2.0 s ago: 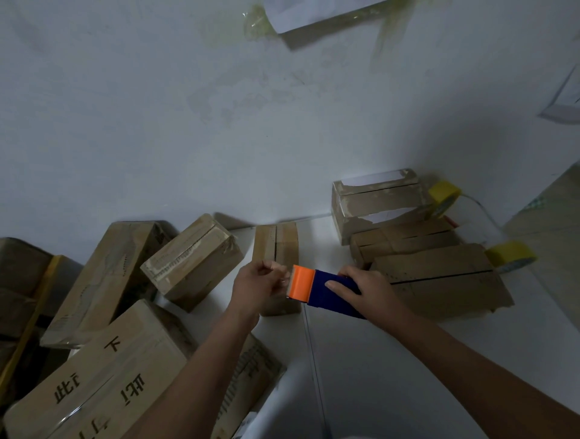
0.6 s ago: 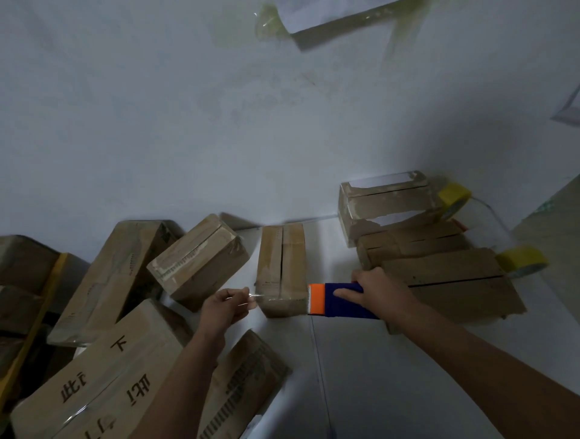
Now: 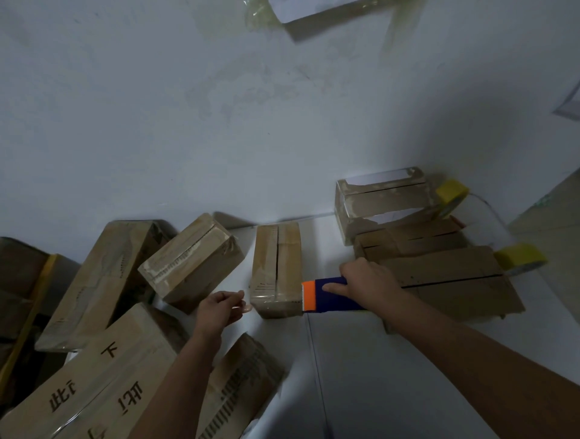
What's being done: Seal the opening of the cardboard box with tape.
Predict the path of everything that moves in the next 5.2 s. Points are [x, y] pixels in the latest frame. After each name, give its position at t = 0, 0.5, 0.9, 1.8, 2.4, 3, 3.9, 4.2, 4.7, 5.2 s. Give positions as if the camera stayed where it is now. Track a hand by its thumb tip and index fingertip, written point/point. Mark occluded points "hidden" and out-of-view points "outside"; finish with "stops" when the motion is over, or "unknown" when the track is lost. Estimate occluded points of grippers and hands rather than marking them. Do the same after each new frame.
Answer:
orange and blue tape dispenser: [332, 295] [319, 301] [318, 304] [324, 307] [342, 309] [357, 317] [327, 299] [335, 279] [338, 284] [338, 284]
small narrow cardboard box: [276, 269] [276, 269] [276, 269] [273, 259] [278, 259] [278, 261] [270, 255] stops
left hand: [241, 295]/[243, 299] [239, 289]/[238, 295] [245, 291]/[242, 297] [286, 281]/[285, 254] [298, 289]/[304, 266] [297, 298]/[306, 282] [299, 292]/[298, 288] stops
right hand: [322, 284]/[347, 281] [311, 287]/[332, 286] [314, 291]/[337, 295] [321, 297]/[339, 294] [336, 296]/[359, 298] [357, 309]/[375, 309] [324, 285]/[344, 293] [339, 286]/[346, 284] [309, 294]/[309, 291] [319, 302]/[308, 267]

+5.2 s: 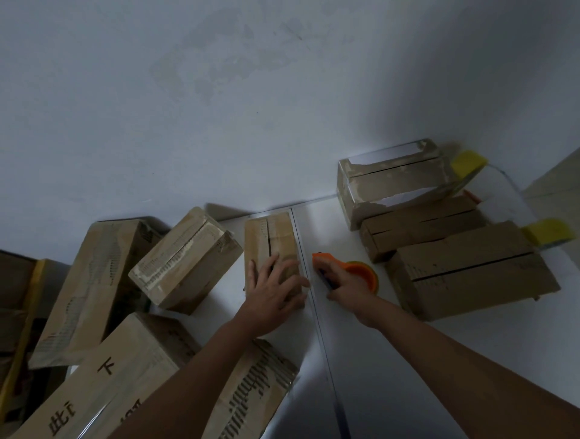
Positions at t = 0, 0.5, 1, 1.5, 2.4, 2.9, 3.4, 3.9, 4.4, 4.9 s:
left hand: [303, 294]/[305, 284] [297, 284]/[291, 271] [296, 302]/[293, 267] [293, 306]/[292, 268] [293, 304]/[290, 267] [288, 306]/[290, 267] [293, 306]/[290, 263] [210, 284]/[213, 276] [235, 304]/[240, 305] [244, 299]/[249, 298]
right hand: [327, 298]/[313, 261] [323, 298]/[321, 286] [325, 289]/[323, 279] [314, 279]/[308, 271] [303, 293]/[296, 277] [283, 293]/[300, 282] [289, 271]/[301, 283] [253, 307]/[250, 268] [255, 305]/[257, 264] [255, 303]/[256, 265]

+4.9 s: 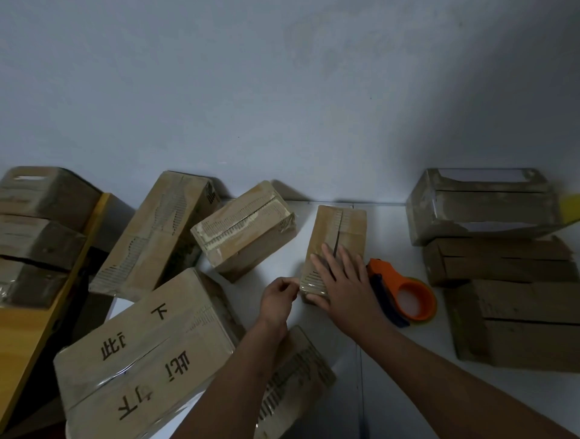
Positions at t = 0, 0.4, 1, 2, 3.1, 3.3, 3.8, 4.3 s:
orange and blue tape dispenser: [401, 291] [401, 291] [401, 291] [401, 291] [401, 291] [397, 292] [398, 286] [422, 308]
small narrow cardboard box: [334, 252] [335, 252] [336, 253] [321, 263] [336, 281] [339, 267] [342, 249] [352, 255]
left hand: [295, 285]/[300, 285] [297, 277]/[294, 270] [302, 296]/[306, 277] [338, 286]/[333, 236] [330, 336]/[348, 289] [322, 306]/[348, 275] [330, 291]/[349, 264] [376, 276]/[381, 272]
right hand: [309, 292]/[317, 254] [309, 294]/[318, 254] [309, 293]/[318, 254] [360, 270]/[368, 249] [385, 313]/[383, 297] [408, 301]/[405, 302] [390, 301]/[388, 290] [460, 310]/[447, 316]

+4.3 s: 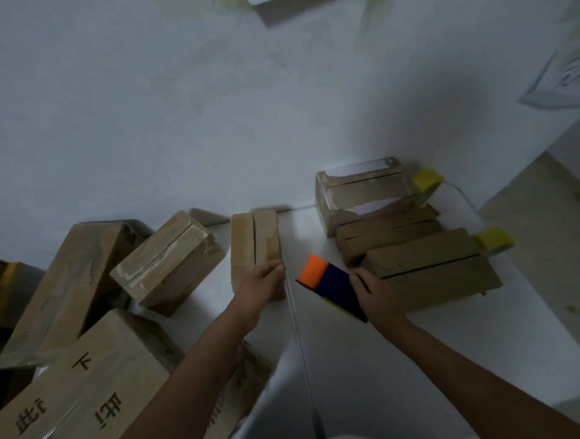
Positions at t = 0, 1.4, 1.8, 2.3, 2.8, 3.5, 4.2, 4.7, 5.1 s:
orange and blue tape dispenser: [333, 285] [317, 301] [322, 305] [317, 299] [315, 287] [324, 276] [303, 288] stops
left hand: [282, 267]/[288, 263] [276, 279]/[286, 285] [279, 273]/[293, 294] [255, 287]/[264, 291] [214, 278]/[219, 284] [225, 284]/[218, 289] [225, 276]/[204, 276] [211, 272]/[212, 278] [198, 276]/[203, 270]
right hand: [352, 276]/[347, 284] [324, 293]/[326, 293] [328, 297]/[331, 297] [319, 285]/[327, 290] [309, 277]/[326, 276] [314, 264]/[337, 264] [295, 275]/[321, 278] [297, 282]/[322, 282] [293, 281]/[317, 280]

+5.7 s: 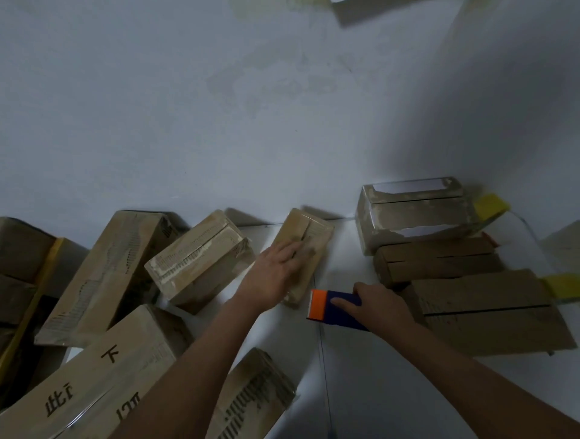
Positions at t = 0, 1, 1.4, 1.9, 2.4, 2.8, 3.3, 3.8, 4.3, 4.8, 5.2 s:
orange and blue tape dispenser: [338, 309] [368, 316] [364, 334] [365, 336] [373, 341] [353, 333] [356, 322] [365, 306] stops
small narrow cardboard box: [298, 255] [296, 271] [292, 283] [290, 283] [290, 282] [289, 281] [287, 277] [288, 275] [282, 277] [283, 273] [291, 261]
left hand: [293, 272]/[306, 252] [314, 302]/[315, 269] [312, 310]/[316, 285] [311, 311]/[314, 279] [312, 318]/[327, 299] [315, 316]/[321, 312] [318, 310]/[321, 306] [314, 307]/[321, 305] [308, 306]/[312, 290] [315, 312]/[314, 276] [312, 305]/[317, 271]
right hand: [333, 297]/[356, 301] [362, 303]/[382, 305] [357, 321]/[378, 321] [362, 329]/[388, 329] [370, 334]/[394, 332] [357, 329]/[373, 323] [357, 312]/[376, 326] [345, 318]/[337, 287] [332, 312]/[329, 312] [336, 295]/[338, 302] [339, 289]/[338, 296]

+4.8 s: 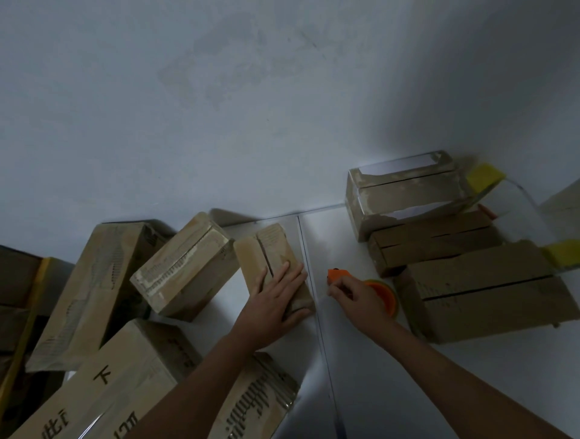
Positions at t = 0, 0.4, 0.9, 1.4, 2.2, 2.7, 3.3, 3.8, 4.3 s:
small narrow cardboard box: [273, 272] [280, 258] [279, 254] [280, 255] stops
left hand: [309, 309]/[305, 271] [306, 301]/[308, 265] [304, 301]/[301, 263] [304, 302]/[301, 264] [309, 292]/[310, 264] [231, 289]/[233, 287] [246, 305]/[247, 304] [259, 298]/[262, 294] [248, 295]/[251, 292]
right hand: [330, 289]/[332, 296] [332, 282]/[332, 290] [314, 270]/[315, 276] [313, 281]/[310, 262] [318, 294]/[316, 281] [266, 305]/[265, 265] stops

